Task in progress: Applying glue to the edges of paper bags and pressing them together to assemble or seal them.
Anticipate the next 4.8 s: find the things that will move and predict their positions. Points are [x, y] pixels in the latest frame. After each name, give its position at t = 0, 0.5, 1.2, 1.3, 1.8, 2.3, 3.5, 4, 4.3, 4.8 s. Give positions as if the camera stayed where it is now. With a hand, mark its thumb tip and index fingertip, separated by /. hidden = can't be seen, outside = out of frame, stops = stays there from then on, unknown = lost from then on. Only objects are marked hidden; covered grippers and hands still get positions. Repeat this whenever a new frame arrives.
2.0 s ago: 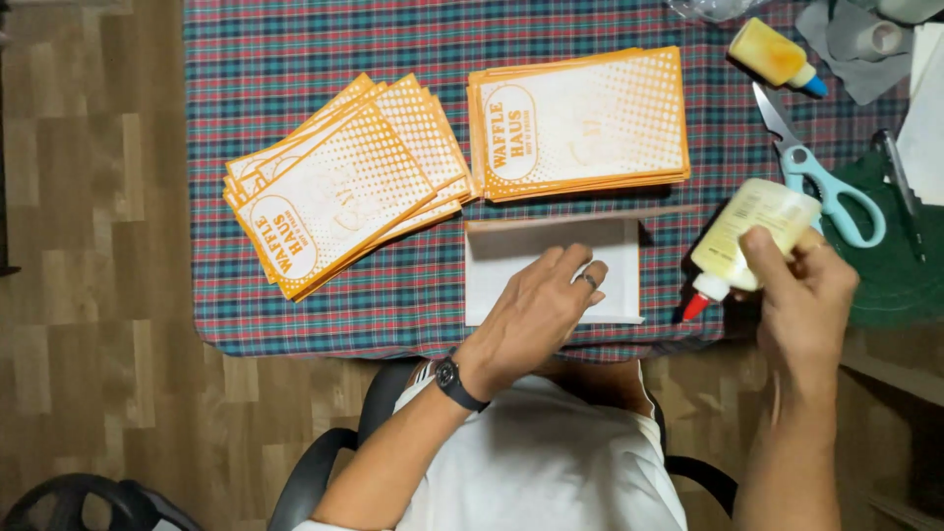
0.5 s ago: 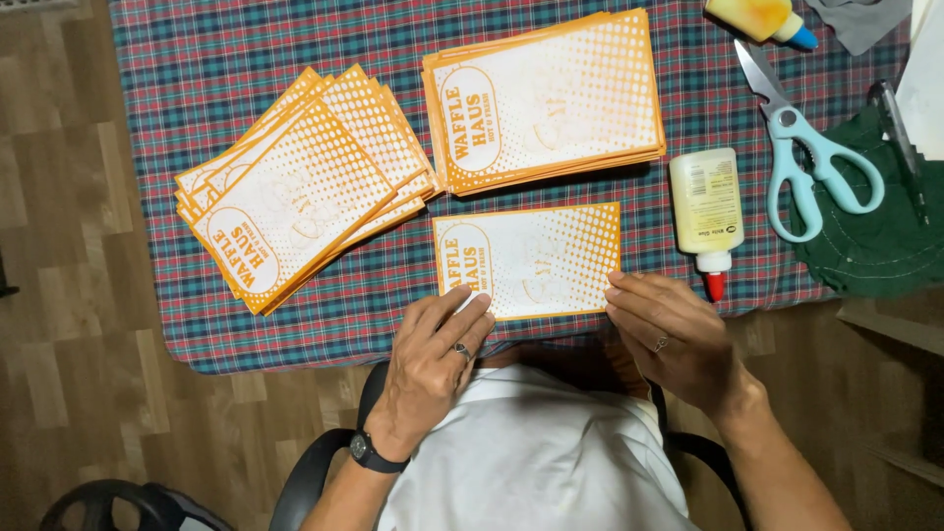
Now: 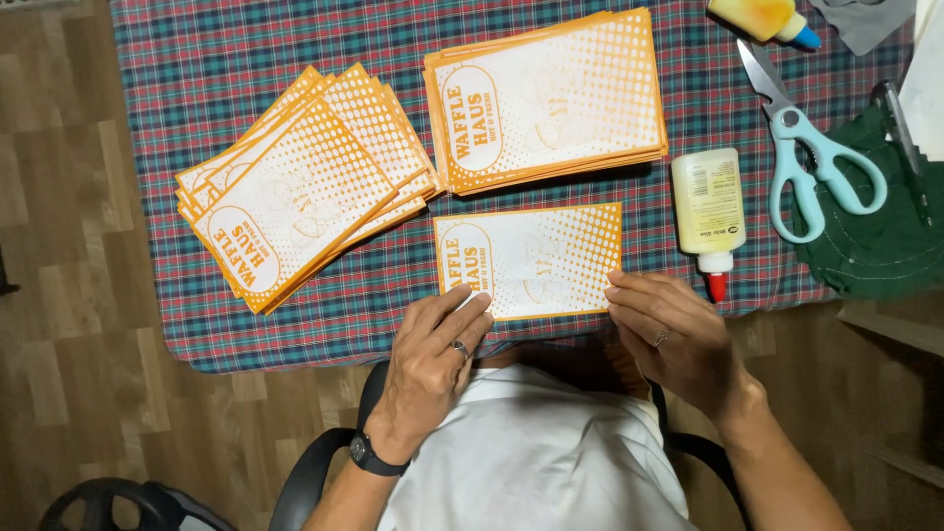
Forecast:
orange and white Waffle Haus paper bag: [529, 263] [529, 263] [530, 265] [528, 266] [531, 266] [534, 267] [302, 186] stops
orange and white Waffle Haus paper bag: [547, 102] [547, 102] [547, 102] [547, 102] [547, 102] [547, 102] [548, 265] [557, 263] [564, 253] [537, 245]
left hand: [482, 335]/[492, 319] [491, 335]/[495, 321] [548, 294]/[515, 319] [582, 270]/[588, 221] [472, 258]/[452, 219] [540, 324]/[447, 221] [443, 245]/[410, 206] [523, 264]/[522, 251] [528, 277]/[513, 221] [580, 249]/[576, 243]
right hand: [609, 310]/[604, 312] [612, 302]/[607, 303] [611, 308]/[604, 215] [611, 311]/[602, 219] [617, 311]/[610, 218] [684, 294]/[643, 212] [619, 308]/[619, 282] [703, 278]/[668, 285] [654, 274]/[625, 281] [714, 227]/[764, 197]

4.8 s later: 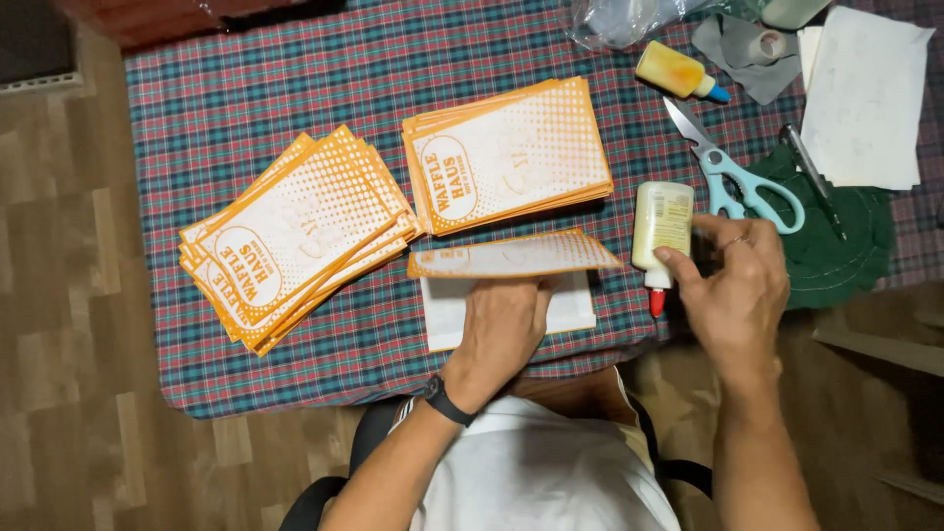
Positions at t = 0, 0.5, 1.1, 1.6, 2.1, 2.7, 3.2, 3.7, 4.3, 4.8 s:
glue bottle with red nozzle: [662, 236] [681, 243] [649, 218] [661, 305] [676, 306] [667, 319] [540, 337] [629, 283] [682, 240] [675, 240]
left hand: [548, 278]/[544, 273] [571, 320]/[551, 234] [564, 347]/[547, 231] [573, 360]/[550, 238] [564, 324]/[549, 236] [548, 329]/[549, 233] [536, 248]/[548, 240] [541, 291]/[545, 279] [474, 222]/[454, 172] [498, 333]/[490, 316]
right hand: [662, 251]/[700, 223] [664, 264]/[693, 228] [631, 231]/[664, 205] [652, 329]/[671, 296] [662, 324]/[685, 299] [652, 335]/[684, 316] [511, 350]/[532, 325] [622, 307]/[643, 277] [704, 238]/[724, 208] [659, 280]/[653, 258]

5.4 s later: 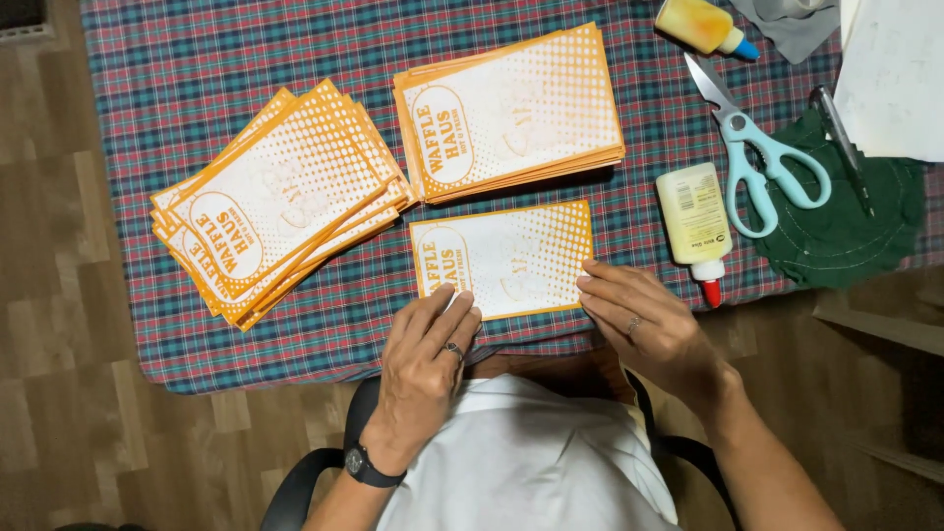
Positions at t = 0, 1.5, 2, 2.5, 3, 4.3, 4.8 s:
glue bottle with red nozzle: [695, 221] [695, 221] [695, 221] [695, 221] [695, 221] [682, 230] [681, 236]
orange and white Waffle Haus paper bag: [503, 263] [503, 263] [498, 271] [421, 320] [290, 201] stops
orange and white Waffle Haus paper bag: [512, 112] [512, 112] [512, 112] [522, 170] [497, 264] [506, 260] [505, 258]
left hand: [460, 330]/[476, 309] [500, 255]/[479, 214] [441, 281]/[431, 241] [339, 358]/[393, 293] [475, 289]/[460, 254] [572, 267]/[530, 264] [581, 315]/[544, 202]
right hand: [588, 313]/[581, 302] [588, 304]/[565, 214] [575, 280]/[571, 212] [603, 210]/[576, 192] [612, 274]/[596, 247] [678, 235]/[709, 183] [674, 250]/[713, 225]

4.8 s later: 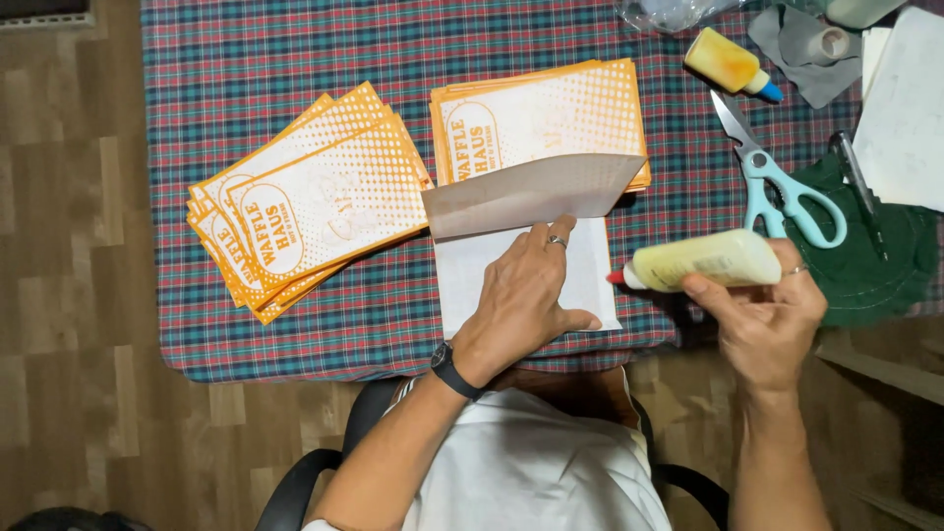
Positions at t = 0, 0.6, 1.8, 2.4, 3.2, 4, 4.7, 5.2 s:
glue bottle with red nozzle: [701, 263] [692, 258] [591, 324] [732, 260] [720, 245] stops
left hand: [596, 333]/[568, 220] [597, 344]/[566, 220] [564, 265]/[566, 229] [567, 287]/[576, 269] [501, 340]/[504, 330] [499, 340]/[500, 329] [572, 306]/[585, 266] [451, 270]/[435, 237]
right hand: [692, 275]/[731, 254] [685, 269]/[720, 252] [570, 335]/[603, 309] [737, 266]/[764, 229] [602, 317]/[591, 317] [601, 309]/[592, 293] [605, 320]/[592, 233] [605, 321]/[593, 229]

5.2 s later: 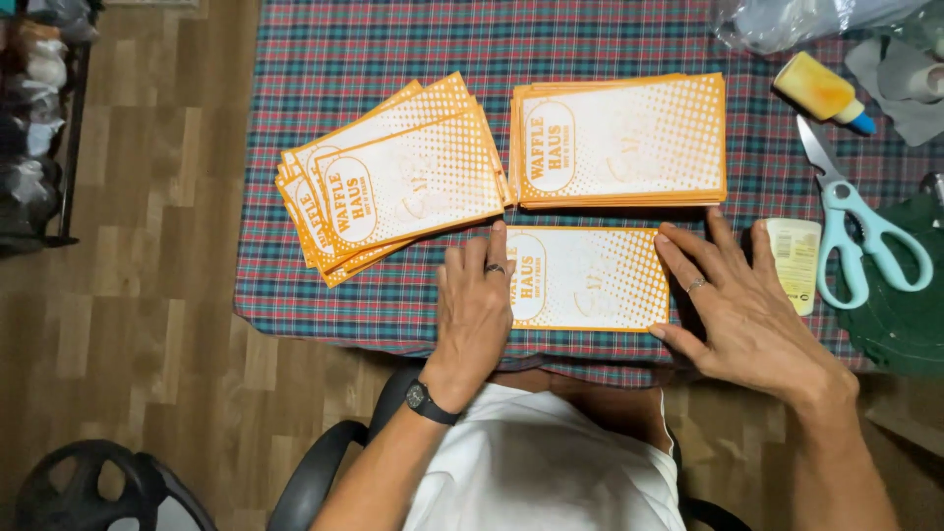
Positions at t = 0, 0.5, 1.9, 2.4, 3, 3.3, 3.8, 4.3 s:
glue bottle with red nozzle: [789, 267] [789, 267] [789, 267] [789, 267] [829, 270] [765, 280] [760, 247] [791, 338]
orange and white Waffle Haus paper bag: [578, 277] [578, 290] [417, 178] stops
orange and white Waffle Haus paper bag: [622, 140] [622, 140] [598, 279] [604, 277] [586, 276] stops
left hand: [507, 260]/[497, 224] [630, 397]/[618, 274] [574, 269]/[572, 264] [646, 309]/[629, 310] [648, 318]/[629, 256] [651, 340]/[639, 233] [644, 352]/[638, 236] [647, 351]/[637, 237]
right hand: [656, 330]/[657, 236] [652, 213]/[656, 146] [708, 305]/[670, 308] [741, 312]/[700, 284] [799, 283]/[860, 244] [736, 295]/[782, 273] [731, 257]/[785, 243] [766, 351]/[810, 330]

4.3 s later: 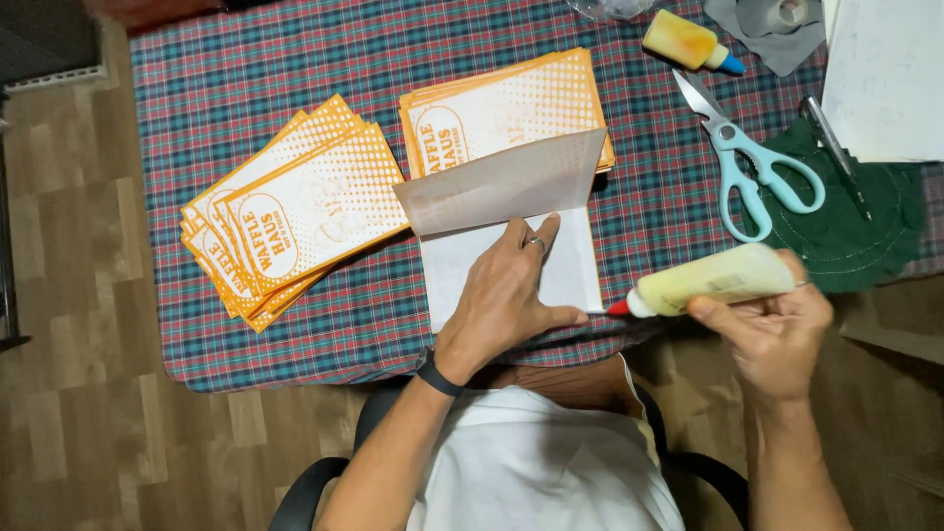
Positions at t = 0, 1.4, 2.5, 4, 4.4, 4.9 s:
glue bottle with red nozzle: [711, 283] [670, 244] [663, 202] stops
left hand: [586, 325]/[553, 217] [544, 254]/[552, 241] [519, 322]/[517, 299] [449, 339]/[456, 320] [525, 283]/[508, 284] [436, 260]/[420, 231]
right hand: [693, 300]/[729, 271] [661, 259]/[700, 221] [628, 285]/[630, 270] [596, 308]/[576, 230] [593, 308]/[579, 224] [600, 310]/[576, 222]

